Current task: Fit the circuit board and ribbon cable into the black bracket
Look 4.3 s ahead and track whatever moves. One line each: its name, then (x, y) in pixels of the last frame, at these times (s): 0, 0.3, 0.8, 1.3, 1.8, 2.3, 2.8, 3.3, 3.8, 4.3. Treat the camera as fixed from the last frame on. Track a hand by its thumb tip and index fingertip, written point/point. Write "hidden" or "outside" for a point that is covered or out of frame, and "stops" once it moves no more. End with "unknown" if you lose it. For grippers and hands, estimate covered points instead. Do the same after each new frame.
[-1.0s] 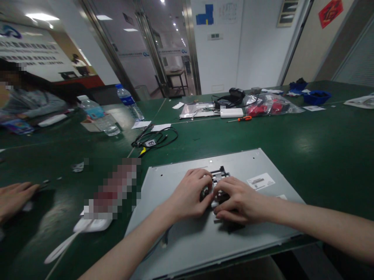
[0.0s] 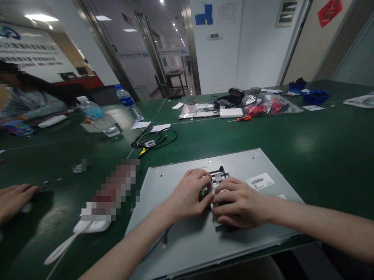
left hand: (211, 196)/(212, 193) (211, 197)/(213, 192) (211, 197)/(212, 195) (211, 196)/(213, 197) (211, 196)/(213, 197) (211, 196)/(213, 196) (211, 197)/(214, 196) (210, 197)/(213, 196) (210, 200)/(214, 197) (212, 209)/(215, 199)
right hand: (218, 223)/(215, 217) (217, 219)/(218, 216) (217, 223)/(217, 216) (216, 225)/(218, 217) (219, 228)/(219, 220) (222, 238)/(219, 231) (217, 218)/(215, 214) (217, 220)/(218, 216) (217, 223)/(217, 216) (218, 223)/(219, 218)

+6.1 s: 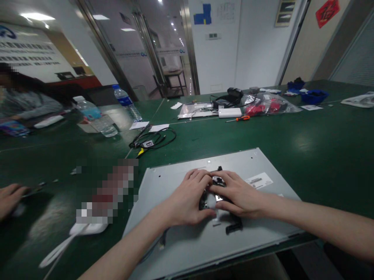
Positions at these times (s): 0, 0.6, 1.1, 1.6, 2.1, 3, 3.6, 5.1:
left hand: (217, 215)/(217, 190) (217, 216)/(219, 186) (211, 213)/(217, 189) (211, 213)/(217, 190) (217, 216)/(217, 188) (215, 209)/(217, 192) (215, 214)/(215, 194) (211, 209)/(214, 196)
right hand: (215, 208)/(206, 190) (217, 202)/(208, 187) (219, 210)/(216, 204) (223, 208)/(220, 208) (218, 209)/(212, 198) (219, 207)/(212, 197) (219, 212)/(214, 211) (222, 214)/(216, 212)

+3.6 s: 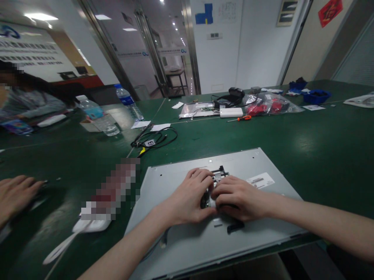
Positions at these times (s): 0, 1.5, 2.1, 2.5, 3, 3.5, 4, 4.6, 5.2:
right hand: (221, 212)/(216, 210) (223, 213)/(218, 211) (223, 209)/(213, 200) (221, 207)/(215, 197) stops

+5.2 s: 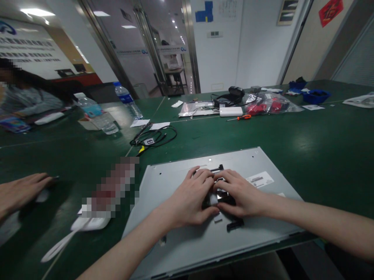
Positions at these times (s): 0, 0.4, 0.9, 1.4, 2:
left hand: (218, 211)/(220, 188) (220, 210)/(220, 189) (210, 188)/(215, 191) (211, 194)/(214, 193) (211, 195)/(212, 194)
right hand: (221, 206)/(214, 194) (220, 206)/(215, 194) (221, 207)/(214, 195) (220, 207)/(214, 194) (219, 211)/(216, 211)

